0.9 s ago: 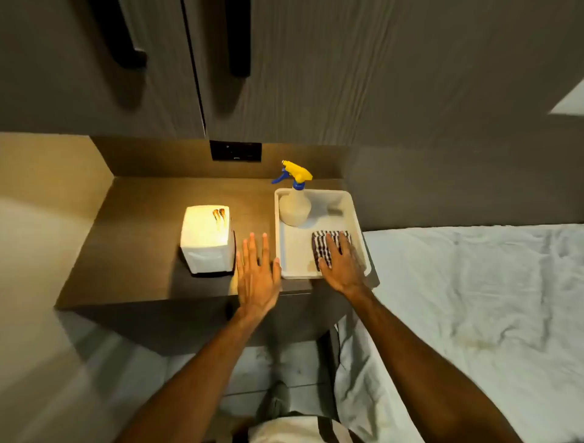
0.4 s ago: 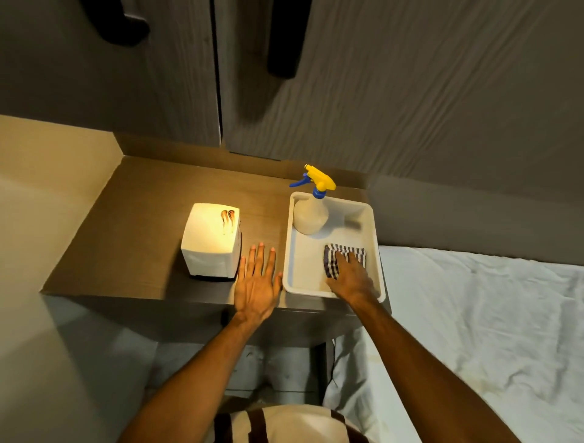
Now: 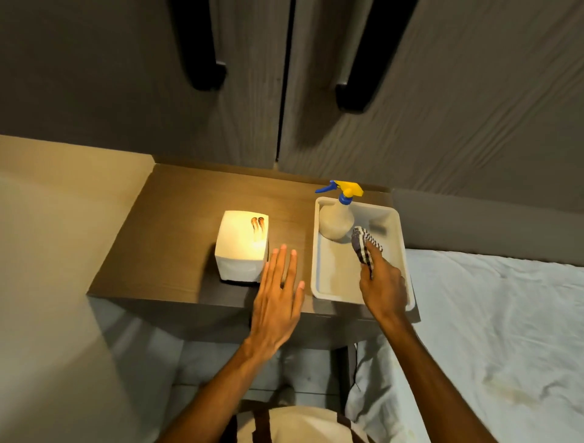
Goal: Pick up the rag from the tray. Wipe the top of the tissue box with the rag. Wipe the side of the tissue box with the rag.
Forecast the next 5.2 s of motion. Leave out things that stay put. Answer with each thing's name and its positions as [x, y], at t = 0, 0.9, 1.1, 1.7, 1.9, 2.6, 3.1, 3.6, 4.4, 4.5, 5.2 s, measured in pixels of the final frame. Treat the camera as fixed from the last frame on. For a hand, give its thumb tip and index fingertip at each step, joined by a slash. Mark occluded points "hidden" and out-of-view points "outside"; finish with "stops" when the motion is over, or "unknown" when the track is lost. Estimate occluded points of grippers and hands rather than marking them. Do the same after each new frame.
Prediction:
black and white checkered rag: [366, 246] [261, 210] [260, 230] [252, 215] [265, 220] [257, 220] [257, 215] [260, 209] [292, 241] [282, 244] [277, 246]
left hand: [299, 280]/[291, 251] [227, 232]/[224, 209] [232, 242]/[226, 212] [228, 235]/[225, 210] [229, 233]/[225, 209] [228, 235]/[225, 211] [228, 234]/[225, 211] [230, 233]/[227, 211] [245, 227]/[240, 199] [257, 230]/[254, 203] [257, 231]/[255, 207]
right hand: [360, 263]/[371, 240] [253, 222]/[264, 203] [242, 254]/[255, 226] [230, 232]/[243, 206] [256, 241]/[271, 216] [236, 240]/[247, 215] [240, 233]/[250, 207] [246, 223]/[257, 202] [298, 242]/[299, 236] [285, 246]/[286, 240] [268, 253]/[272, 242]

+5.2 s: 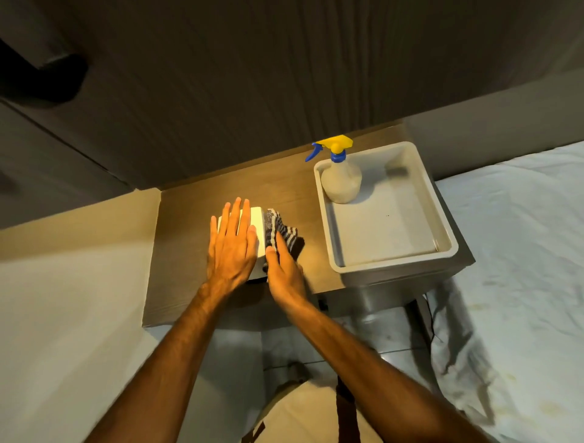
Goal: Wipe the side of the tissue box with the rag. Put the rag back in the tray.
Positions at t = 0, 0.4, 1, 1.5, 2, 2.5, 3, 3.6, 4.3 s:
black and white checkered rag: [279, 234] [282, 237] [277, 229] [269, 216] [270, 213] [264, 202] [274, 214] [391, 185] [401, 220]
left hand: [251, 227]/[244, 202] [251, 228]/[244, 202] [250, 227]/[243, 203] [250, 228]/[243, 202] [250, 227]/[242, 202] [251, 227]/[242, 202] [251, 228]/[243, 203] [310, 229]/[303, 199] [341, 260]/[313, 229]
right hand: [270, 245]/[276, 230] [274, 250]/[278, 240] [269, 242]/[275, 230] [267, 236]/[268, 222] [270, 228]/[271, 218] [268, 217]/[268, 210] [275, 222]/[273, 222] [390, 201]/[394, 185] [396, 239]/[398, 218]

